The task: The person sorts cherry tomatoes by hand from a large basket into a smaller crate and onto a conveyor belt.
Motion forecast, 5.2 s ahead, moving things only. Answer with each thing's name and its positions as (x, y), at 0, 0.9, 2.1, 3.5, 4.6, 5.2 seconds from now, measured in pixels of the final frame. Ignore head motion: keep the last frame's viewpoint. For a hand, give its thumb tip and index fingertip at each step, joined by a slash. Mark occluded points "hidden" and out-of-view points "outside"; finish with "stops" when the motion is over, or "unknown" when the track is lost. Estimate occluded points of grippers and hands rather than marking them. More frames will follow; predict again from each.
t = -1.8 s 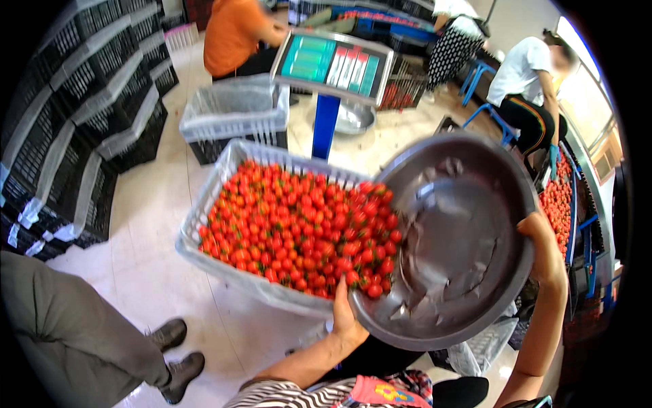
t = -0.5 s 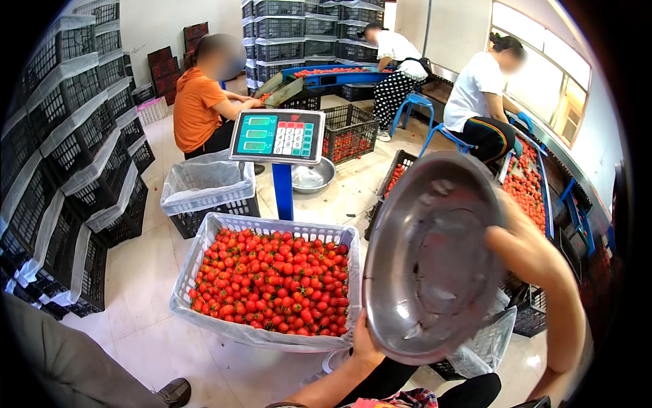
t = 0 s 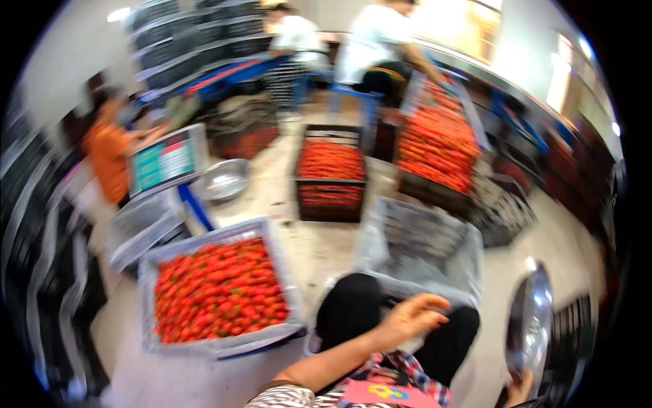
steel bowl: (530, 324) (487, 318) hidden hidden hidden hidden
handful of cherry tomatoes: hidden hidden (443, 133) (192, 266) hidden hidden
left hand: (438, 314)/(448, 302) (425, 159)/(413, 136) (452, 148)/(445, 127) (158, 280)/(153, 275) (358, 219)/(355, 186) (431, 155)/(420, 130)
right hand: (526, 368)/(527, 358) (527, 269)/(532, 265) (451, 124)/(447, 129) (212, 243)/(218, 236) (424, 130)/(430, 124) (440, 140)/(445, 139)

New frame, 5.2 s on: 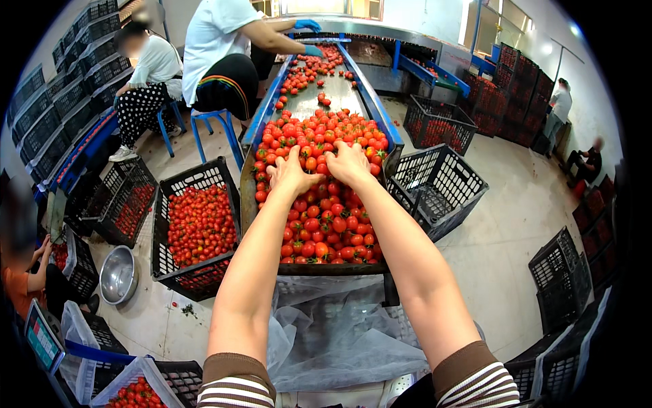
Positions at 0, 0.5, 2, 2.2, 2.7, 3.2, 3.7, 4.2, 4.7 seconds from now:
dark red cherry tomato: hidden hidden hidden hidden hidden hidden outside (184, 402) (190, 390)
left hand: (321, 181)/(294, 146) (330, 147)/(325, 139) outside outside outside outside (149, 401)/(137, 397) outside outside
right hand: (328, 153)/(337, 145) (320, 140)/(318, 146) outside/(167, 406) outside (178, 406)/(181, 405) (186, 407)/(189, 407) (179, 407)/outside (175, 392)/(177, 395) (180, 379)/(182, 382)

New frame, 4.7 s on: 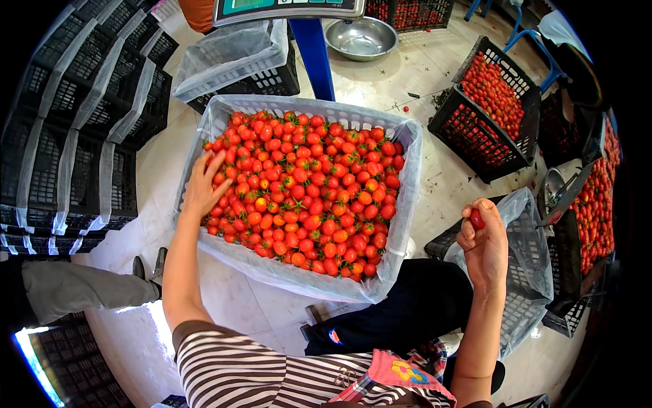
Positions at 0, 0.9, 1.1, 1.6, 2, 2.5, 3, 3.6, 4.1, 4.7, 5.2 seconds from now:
plastic crate with white liner: (514, 267) (514, 267) (514, 267) (514, 267) (509, 291) (483, 263) (465, 258) (451, 269) (473, 267) (487, 270) (489, 269)
dark red cherry tomato: (477, 218) (448, 233) hidden hidden hidden hidden hidden hidden hidden hidden hidden
orange-red cherry tomato: hidden (283, 186) (415, 280) hidden hidden hidden hidden hidden hidden hidden hidden
left hand: (226, 180)/(223, 155) (296, 197)/(291, 183) (371, 267)/(371, 236) (357, 292)/(369, 272) (474, 248)/(483, 232) (449, 219)/(470, 207) (428, 247)/(436, 235) (428, 244)/(457, 225) (452, 258)/(456, 248) (443, 288)/(456, 297) (442, 292)/(458, 297)
right hand: (485, 202)/(477, 204) (455, 217)/(446, 212) (405, 252)/(399, 252) (584, 227)/(574, 207) (510, 345)/(512, 348) (443, 365)/(431, 362) (476, 370)/(472, 367) (451, 309)/(478, 294) (478, 291)/(479, 286) (358, 319)/(346, 315) (413, 304)/(416, 298)

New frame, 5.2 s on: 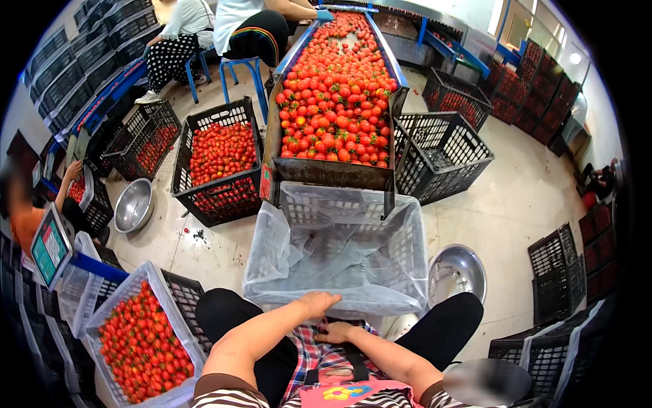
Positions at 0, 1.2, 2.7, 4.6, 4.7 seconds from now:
plastic crate with white liner: (336, 253) (341, 254) (326, 271) stops
metal chute gate with lever: (332, 174) (334, 174) (396, 202) stops
left hand: (319, 311)/(338, 298) (319, 309)/(334, 298) (363, 192)/(360, 173) (310, 194)/(307, 184) (315, 184)/(309, 169)
right hand: (312, 341)/(319, 332) (405, 121)/(409, 124) (338, 212)/(348, 189) (343, 209)/(353, 190) (342, 204)/(355, 183)

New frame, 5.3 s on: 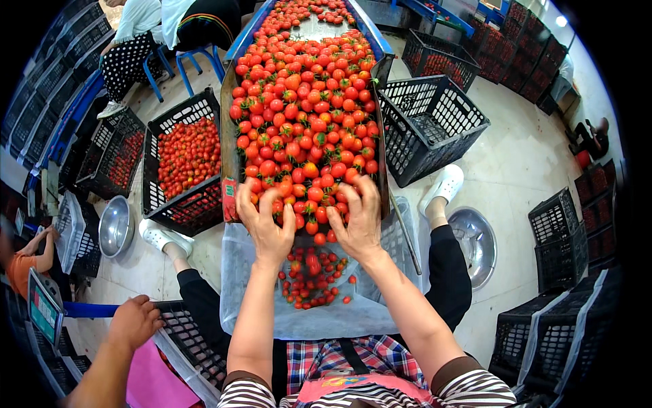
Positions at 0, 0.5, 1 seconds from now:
left hand: (286, 204)/(274, 187) (292, 202)/(285, 190) (294, 184)/(280, 168)
right hand: (329, 207)/(342, 183) (329, 214)/(338, 197) (327, 205)/(338, 182)

